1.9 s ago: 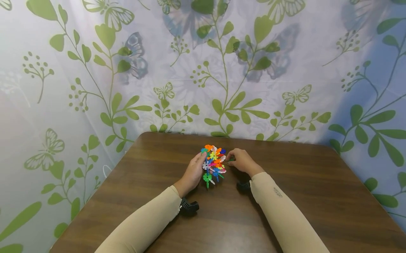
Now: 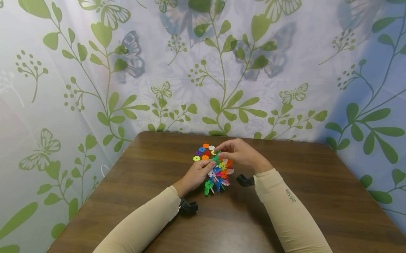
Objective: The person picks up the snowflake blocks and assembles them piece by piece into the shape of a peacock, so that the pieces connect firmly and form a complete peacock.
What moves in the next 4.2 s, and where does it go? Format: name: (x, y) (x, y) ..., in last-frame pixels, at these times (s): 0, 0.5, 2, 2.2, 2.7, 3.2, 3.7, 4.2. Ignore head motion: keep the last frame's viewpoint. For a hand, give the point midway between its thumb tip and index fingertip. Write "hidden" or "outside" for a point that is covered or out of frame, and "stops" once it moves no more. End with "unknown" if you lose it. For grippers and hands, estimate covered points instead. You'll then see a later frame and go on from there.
multicolored snowflake block assembly: (219, 174) (221, 173) (222, 166) (228, 167) (246, 166) (254, 166) (259, 165) (260, 166)
green snowflake block: (216, 157) (216, 157) (214, 149) (220, 150) (239, 152) (245, 153) (250, 154) (250, 154)
left hand: (220, 165) (220, 165) (219, 154) (222, 155) (237, 156) (239, 155) (243, 154) (243, 155)
right hand: (220, 154) (219, 153) (231, 159) (236, 160) (255, 160) (263, 160) (268, 159) (269, 159)

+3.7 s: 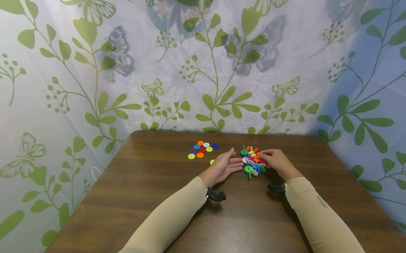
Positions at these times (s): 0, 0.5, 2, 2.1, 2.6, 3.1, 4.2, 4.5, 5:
yellow snowflake block: (191, 156) (191, 156) (191, 156) (192, 158) (193, 159) (197, 165) (205, 159) stops
left hand: (237, 151) (237, 151) (196, 153) (197, 155) (199, 161) (201, 166) (208, 161) stops
right hand: (262, 154) (263, 154) (224, 151) (216, 158) (215, 169) (216, 170) (216, 158) (215, 159) (212, 160)

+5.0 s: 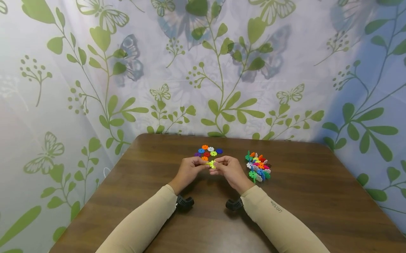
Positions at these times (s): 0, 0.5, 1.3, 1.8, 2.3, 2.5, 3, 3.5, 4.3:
yellow snowflake block: (209, 164) (210, 162) (216, 159) (216, 159) (216, 158) (215, 158) (214, 160) (214, 158) (212, 155)
orange snowflake block: (205, 159) (203, 162) (201, 167) (203, 166) (210, 164) (210, 165) (210, 167) (209, 162) (206, 161)

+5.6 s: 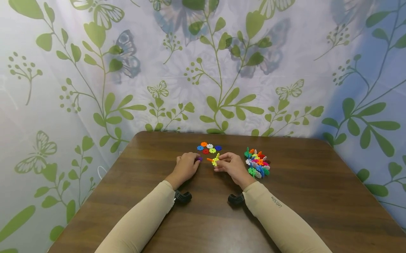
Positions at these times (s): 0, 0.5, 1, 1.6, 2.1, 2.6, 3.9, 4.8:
yellow snowflake block: (215, 162) (215, 162) (217, 160) (216, 158) (215, 158) (213, 159) (213, 156) (206, 160)
orange snowflake block: (209, 160) (210, 159) (216, 154) (218, 153) (215, 152) (216, 154) hidden hidden
purple snowflake block: (200, 158) (199, 166) (201, 168) (206, 161) (209, 161) (209, 161) (207, 158) (198, 152)
left hand: (203, 161) (206, 165) (208, 169) (211, 162) (212, 162) (213, 162) (212, 158) (203, 151)

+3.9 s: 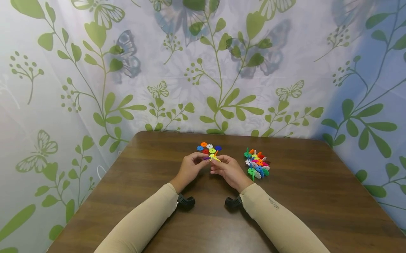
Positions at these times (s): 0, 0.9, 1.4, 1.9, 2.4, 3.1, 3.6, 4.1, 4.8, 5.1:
yellow snowflake block: (213, 157) (206, 160) (201, 158) (204, 161) (210, 166) stops
purple snowflake block: (207, 158) (198, 152) (192, 149) (197, 151) (205, 156) (205, 159) (206, 157) stops
dark blue snowflake block: (218, 148) (218, 148) (218, 151) (221, 160) (214, 155) (210, 159) stops
left hand: (212, 159) (203, 152) (198, 150) (202, 152) (209, 156) stops
right hand: (215, 161) (220, 157) (218, 152) (222, 161) (219, 153) (214, 158) (216, 153) (242, 148) (272, 165) (271, 166)

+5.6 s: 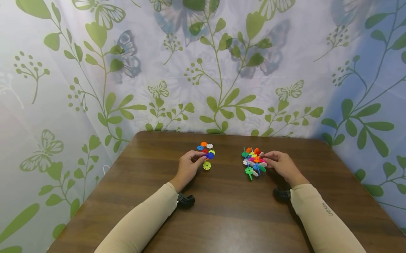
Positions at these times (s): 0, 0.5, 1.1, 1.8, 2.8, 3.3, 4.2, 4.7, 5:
multicolored snowflake block assembly: (254, 162) (251, 162) (250, 161) (249, 160) (244, 160) stops
yellow snowflake block: (207, 166) (207, 165) (207, 166) (208, 165) (225, 163) (226, 164) (226, 165) stops
purple snowflake block: (205, 155) (205, 155) (205, 155) (206, 154) (227, 154) (229, 155) (229, 155) stops
dark blue snowflake block: (211, 156) (210, 156) (210, 156) (211, 155) (232, 155) (234, 157) (235, 157) stops
left hand: (209, 156) (208, 157) (209, 156) (210, 157) (231, 154) (233, 155) stops
right hand: (266, 159) (263, 158) (262, 157) (258, 157) (253, 154) (251, 154) (250, 157) (250, 160) (252, 161)

